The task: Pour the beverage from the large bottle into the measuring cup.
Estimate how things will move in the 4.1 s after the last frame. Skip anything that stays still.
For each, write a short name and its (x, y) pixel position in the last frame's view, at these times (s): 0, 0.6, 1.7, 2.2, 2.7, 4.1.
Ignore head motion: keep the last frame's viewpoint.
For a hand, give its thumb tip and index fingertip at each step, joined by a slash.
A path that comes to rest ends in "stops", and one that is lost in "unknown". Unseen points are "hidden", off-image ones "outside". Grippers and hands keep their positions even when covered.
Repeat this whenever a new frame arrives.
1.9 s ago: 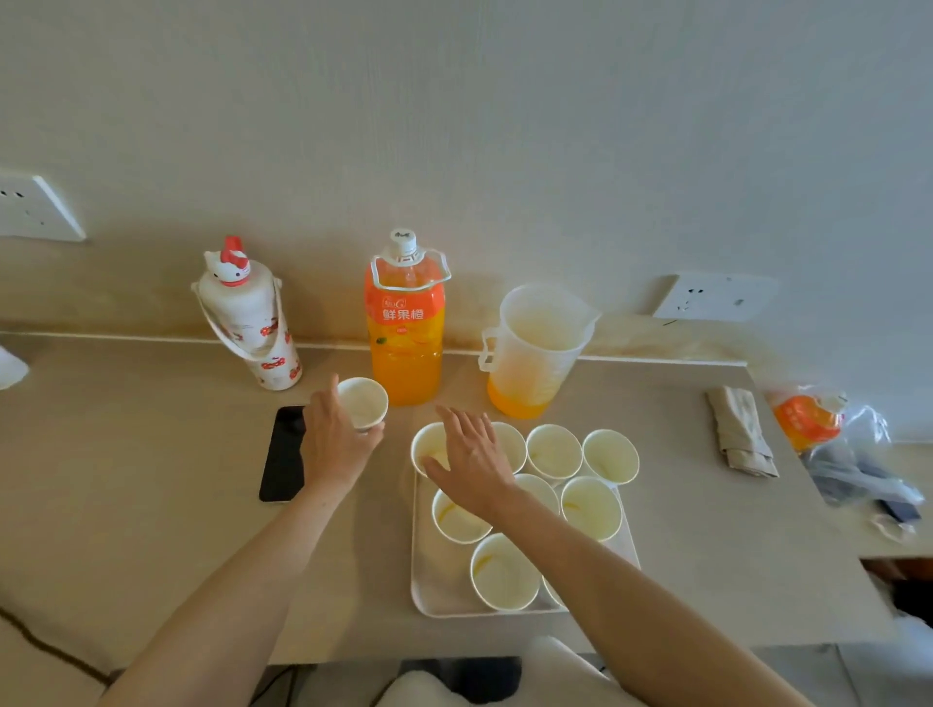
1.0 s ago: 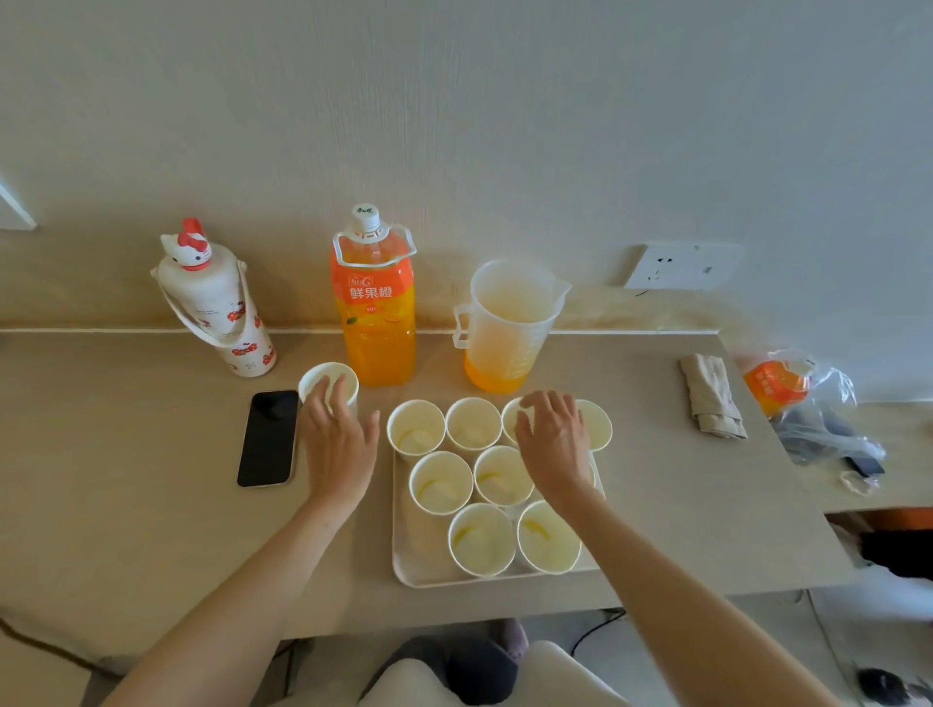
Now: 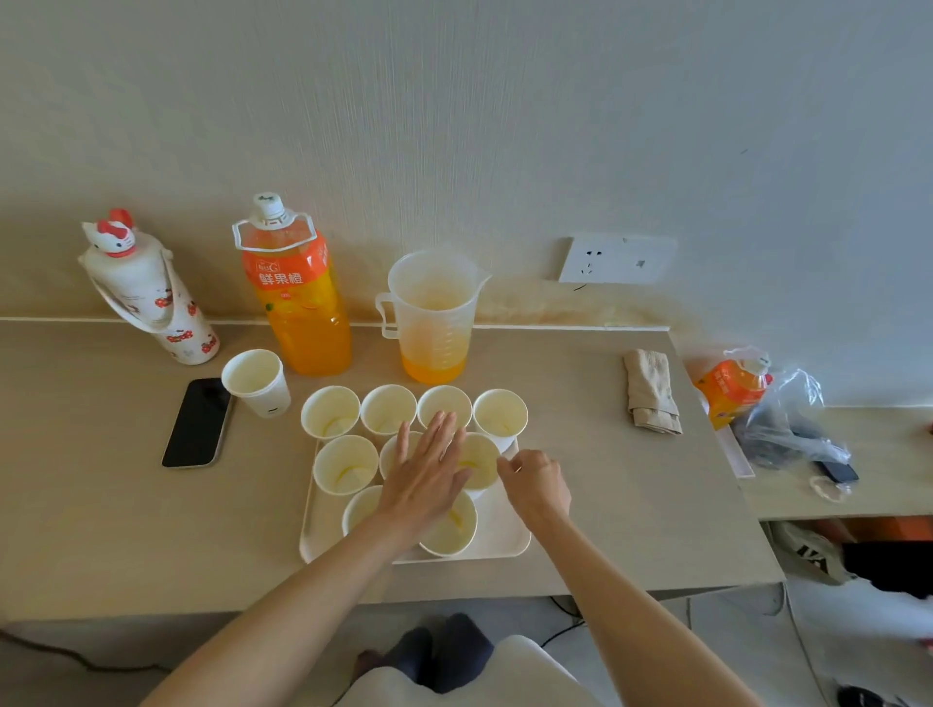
left hand: (462, 475)/(449, 452) (471, 467)/(458, 425) (375, 463)/(382, 449) (380, 454)/(388, 444) (355, 446)/(353, 448) (322, 477)/(309, 505)
right hand: (507, 460)/(511, 482) (515, 456)/(517, 475) (460, 452)/(455, 458) (450, 450)/(451, 453) (445, 446)/(446, 450) (417, 473)/(421, 473)

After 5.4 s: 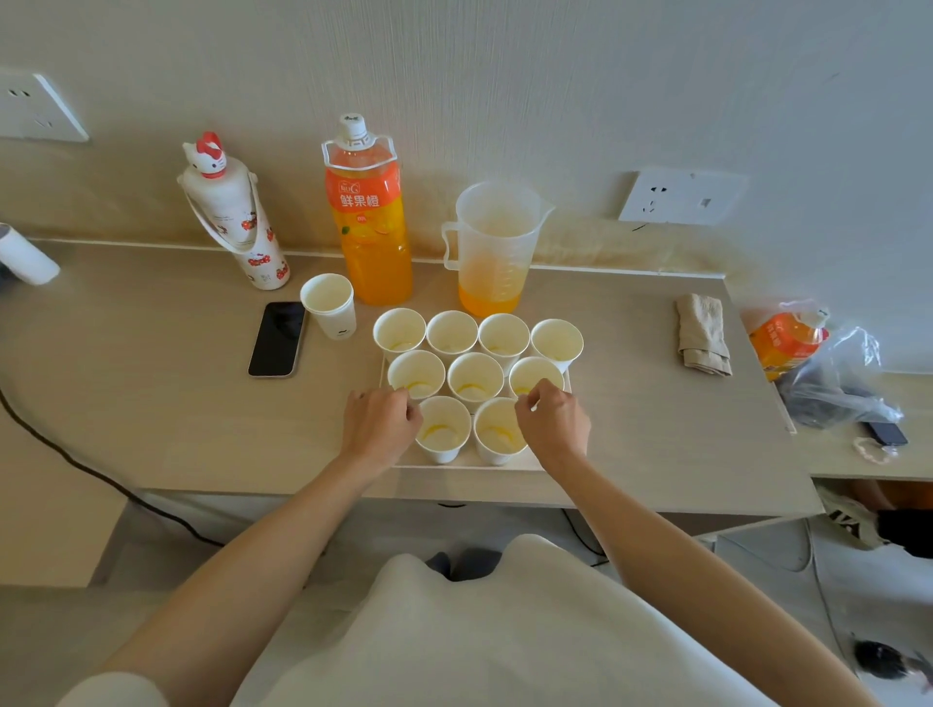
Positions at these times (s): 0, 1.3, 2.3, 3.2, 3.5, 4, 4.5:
left hand: (406, 404)/(397, 423) (477, 430)/(475, 415) (483, 419)/(471, 422) (474, 357)/(499, 352) (452, 319)/(479, 311) (333, 121)/(324, 116) (360, 123)/(351, 99)
right hand: (534, 396)/(535, 406) (546, 412)/(547, 426) (549, 409)/(557, 431) (603, 339)/(602, 352) (570, 295)/(570, 310) (417, 177)/(432, 170) (339, 187)/(361, 144)

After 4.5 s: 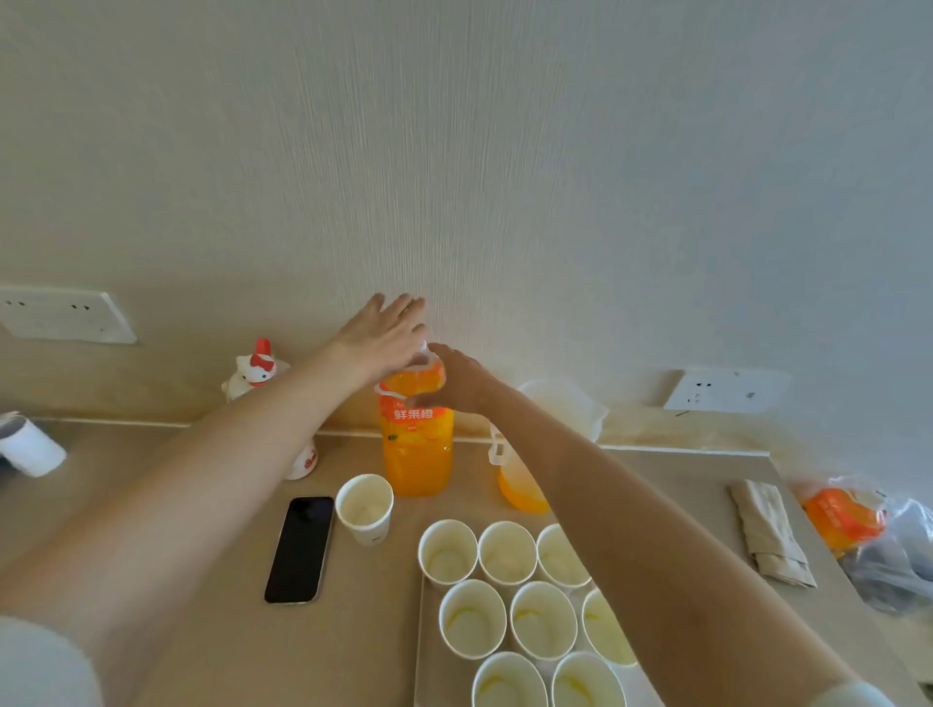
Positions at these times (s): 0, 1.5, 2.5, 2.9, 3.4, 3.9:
left hand: (422, 346)/(412, 321) (421, 347)/(407, 356) (416, 348)/(412, 350) (421, 339)/(425, 336) (427, 347)/(415, 348) (426, 335)/(407, 350)
right hand: (397, 407)/(416, 356) (384, 386)/(427, 343) (389, 385)/(425, 348) (390, 383)/(430, 345) (380, 384)/(428, 344) (398, 384)/(425, 350)

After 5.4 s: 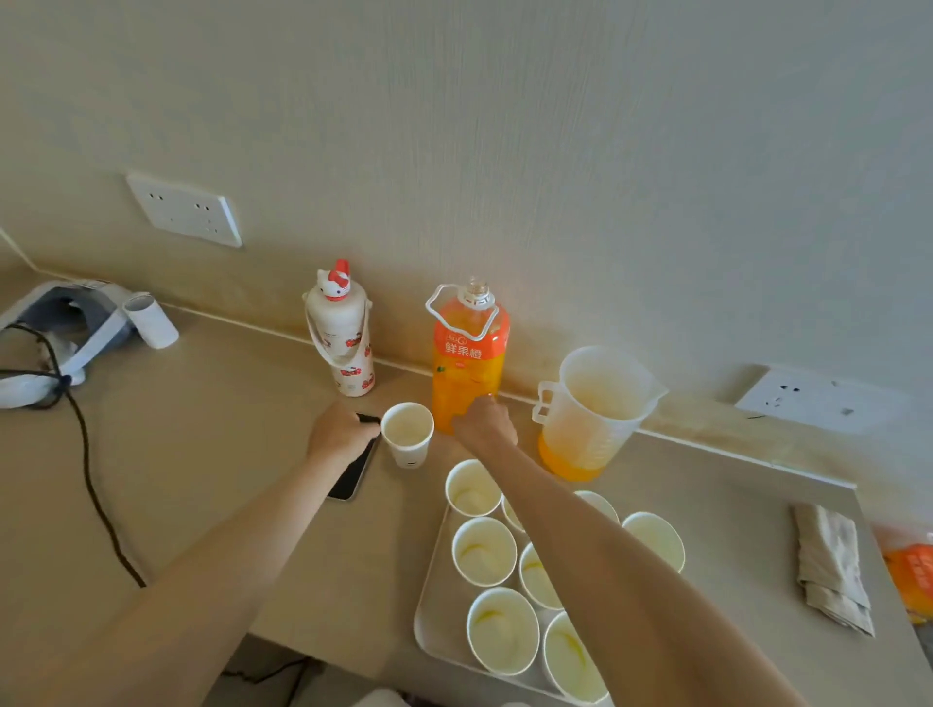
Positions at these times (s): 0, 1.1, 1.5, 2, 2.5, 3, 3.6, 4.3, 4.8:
large orange juice bottle: (468, 364) (468, 364) (468, 364) (458, 364) (470, 348) (507, 308) (523, 323) (483, 391) (472, 413)
left hand: (372, 431)/(360, 436) (362, 418)/(360, 420) (442, 368)/(423, 347) (466, 383)/(454, 346) (477, 391)/(462, 332) (520, 358)/(500, 316) (526, 363)/(505, 277) (489, 415)/(503, 320) (500, 434)/(511, 336)
right hand: (459, 421)/(468, 417) (478, 405)/(473, 408) (471, 318)/(459, 298) (445, 294)/(461, 306) (484, 258)/(498, 265) (521, 181)/(553, 195) (580, 131)/(592, 190) (538, 324)/(548, 329) (535, 345)/(543, 339)

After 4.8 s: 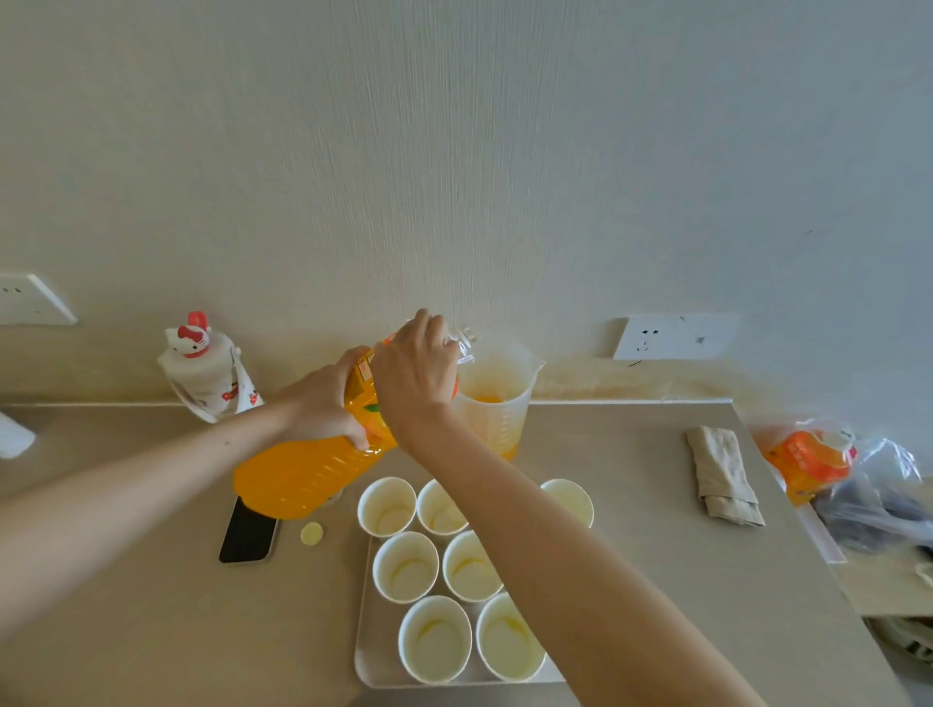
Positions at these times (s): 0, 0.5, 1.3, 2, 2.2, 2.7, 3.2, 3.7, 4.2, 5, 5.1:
left hand: (380, 451)/(378, 350) (372, 457)/(375, 357) (363, 456)/(370, 359) (358, 460)/(370, 363) (359, 449)/(366, 361) (358, 457)/(368, 364) (361, 451)/(364, 364) stops
right hand: (400, 354)/(410, 345) (405, 352)/(421, 348) (404, 354)/(425, 354) (403, 357)/(423, 358) (405, 357)/(423, 357) (404, 356)/(422, 357) (402, 357)/(419, 360) (405, 367)/(419, 369) (403, 371)/(415, 376) (408, 360)/(425, 357) (408, 358)/(424, 357)

